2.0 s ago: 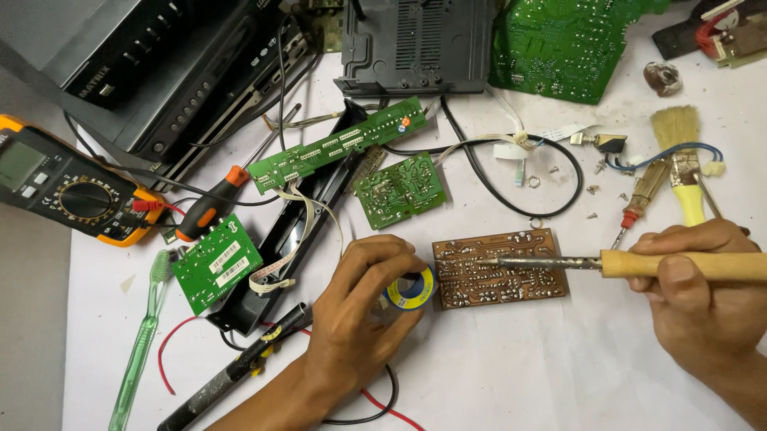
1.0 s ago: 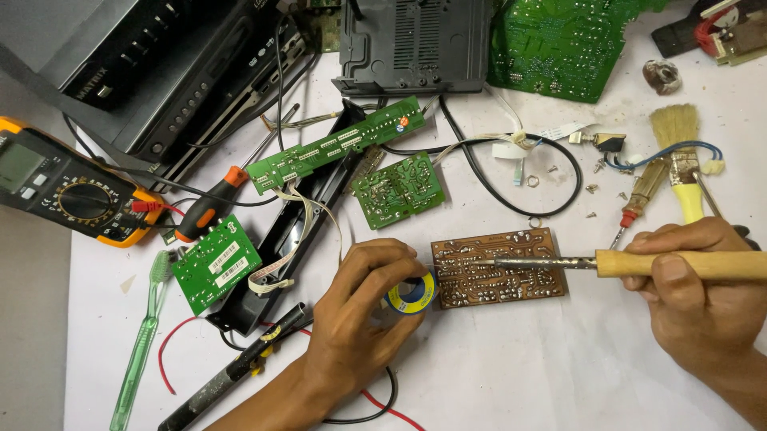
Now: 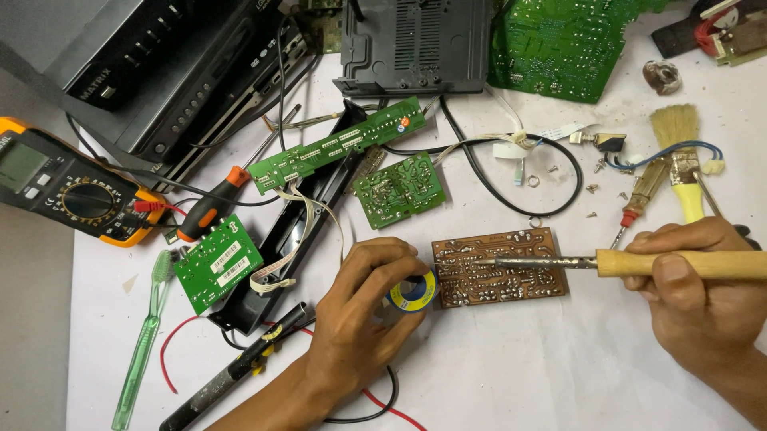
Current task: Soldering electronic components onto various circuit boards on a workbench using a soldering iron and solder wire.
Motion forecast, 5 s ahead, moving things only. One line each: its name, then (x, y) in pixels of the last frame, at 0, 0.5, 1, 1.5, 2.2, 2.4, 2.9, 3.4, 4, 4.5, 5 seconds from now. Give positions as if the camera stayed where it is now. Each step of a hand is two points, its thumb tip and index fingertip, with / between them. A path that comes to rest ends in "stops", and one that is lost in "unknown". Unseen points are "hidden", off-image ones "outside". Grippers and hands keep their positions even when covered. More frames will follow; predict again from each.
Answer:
soldering iron with wooden handle: (618, 263) (618, 262) (619, 262) (619, 259) (617, 261) (616, 262) (621, 262) (696, 228) (682, 232) (648, 255) (640, 281)
blue and yellow solder wire spool: (410, 289) (412, 289) (411, 288) (410, 289) (412, 289) (412, 289) (411, 289) (395, 283) (376, 270) (386, 279) (399, 295)
left hand: (424, 291)/(422, 268) (426, 290)/(423, 268) (423, 290)/(421, 268) (424, 291)/(421, 269) (426, 292)/(424, 269) (426, 293)/(424, 268) (425, 290)/(423, 269) (414, 285)/(402, 260) (400, 273)/(379, 247) (406, 283)/(394, 258) (413, 297)/(407, 272)
right hand: (664, 252)/(649, 249) (663, 251)/(649, 248) (667, 250)/(650, 247) (666, 248)/(650, 247) (664, 249)/(647, 246) (664, 251)/(647, 246) (668, 251)/(651, 247) (748, 217)/(733, 220) (730, 225)/(718, 227) (703, 246)/(684, 248) (673, 270)/(662, 268)

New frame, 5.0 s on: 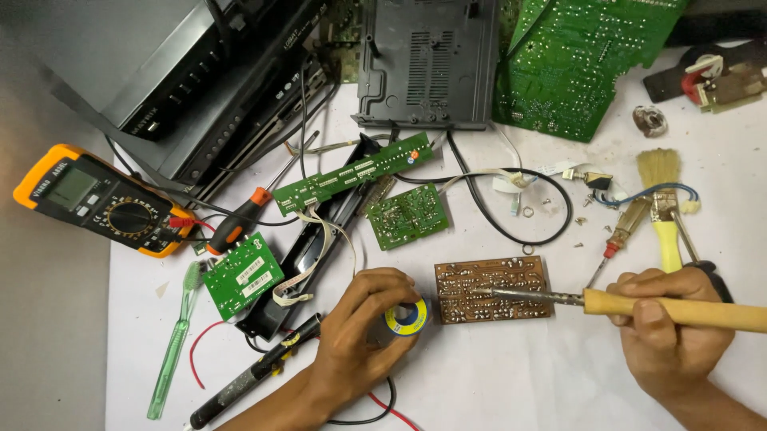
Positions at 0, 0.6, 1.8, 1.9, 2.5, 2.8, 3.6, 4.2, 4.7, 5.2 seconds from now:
soldering iron with wooden handle: (616, 305) (636, 292) (628, 289) (626, 281) (589, 295) (584, 300) (577, 303) stops
blue and yellow solder wire spool: (405, 315) (396, 302) (386, 295) (388, 297) stops
left hand: (417, 317)/(412, 296) (411, 306)/(404, 286) (404, 299)/(394, 275) (403, 298)/(392, 277) (404, 306)/(394, 285) stops
right hand: (644, 299)/(637, 294) (672, 285)/(661, 283) (659, 288)/(654, 280) (656, 282)/(649, 273) (604, 299)/(602, 286) (591, 302)/(593, 288) (586, 307)/(585, 294) stops

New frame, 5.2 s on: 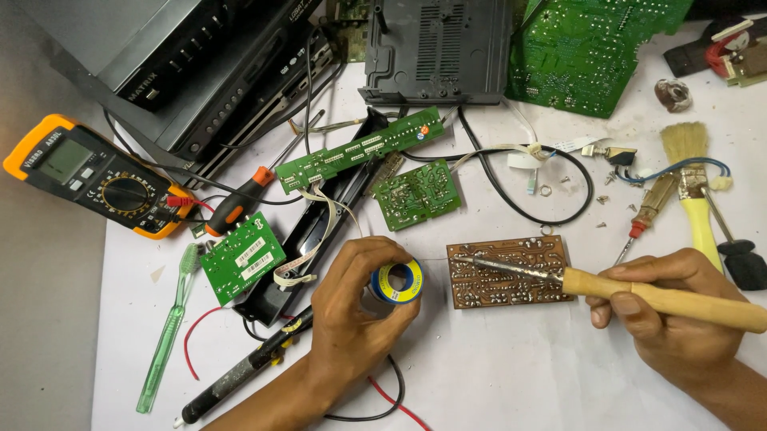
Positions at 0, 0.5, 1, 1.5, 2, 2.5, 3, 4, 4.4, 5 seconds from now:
soldering iron with wooden handle: (602, 289) (602, 289) (601, 290) (602, 289) (610, 286) (626, 276) (647, 257) (637, 251) (653, 257) (654, 256)
right hand: (613, 291)/(609, 276) (610, 290)/(606, 278) (612, 290)/(608, 278) (614, 292)/(613, 278) (630, 288)/(627, 273) (652, 276)/(644, 263) (685, 250)/(679, 248) (674, 249)/(669, 243) (698, 254)/(688, 249) (700, 258)/(690, 246)

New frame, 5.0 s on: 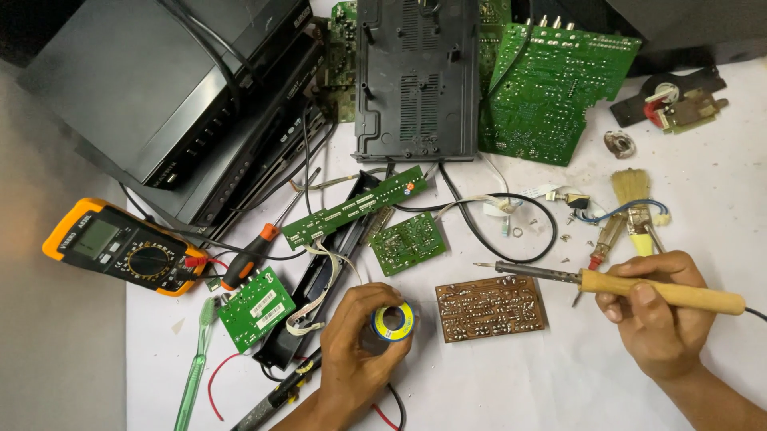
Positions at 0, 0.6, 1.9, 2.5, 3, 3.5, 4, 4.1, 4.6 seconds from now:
soldering iron with wooden handle: (608, 284) (628, 290) (517, 266) (556, 280) (610, 276) (620, 268) (614, 269) (616, 271) (597, 271)
blue and yellow solder wire spool: (392, 321) (392, 320) (384, 316) (381, 316) (379, 314) (376, 301) (372, 297) stops
brown circuit board: (491, 309) (491, 309) (473, 305) (467, 284) stops
left hand: (409, 323)/(398, 302) (409, 323)/(399, 302) (402, 318)/(391, 301) (396, 320)/(385, 295) (395, 322)/(381, 290) (396, 307)/(372, 278) (396, 303)/(368, 277) stops
right hand: (642, 286)/(636, 275) (636, 337)/(626, 319) (495, 329)/(502, 294) (548, 343)/(539, 307) (650, 326)/(627, 285) (663, 284)/(645, 269) (659, 279)/(651, 268) (661, 277)/(651, 267) (642, 280)/(629, 266)

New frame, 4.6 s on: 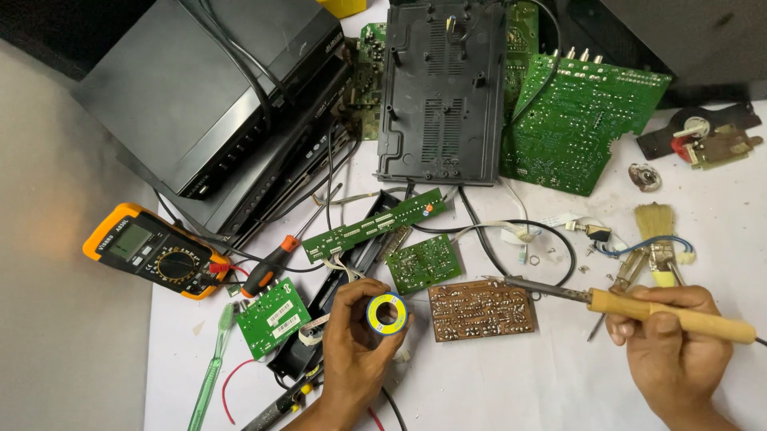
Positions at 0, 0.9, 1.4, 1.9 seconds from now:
soldering iron with wooden handle: (616, 304) (605, 307) (606, 302) (585, 313)
right hand: (664, 319)/(650, 302) (645, 322)/(636, 302) (649, 318)/(641, 297) (617, 325)/(620, 306)

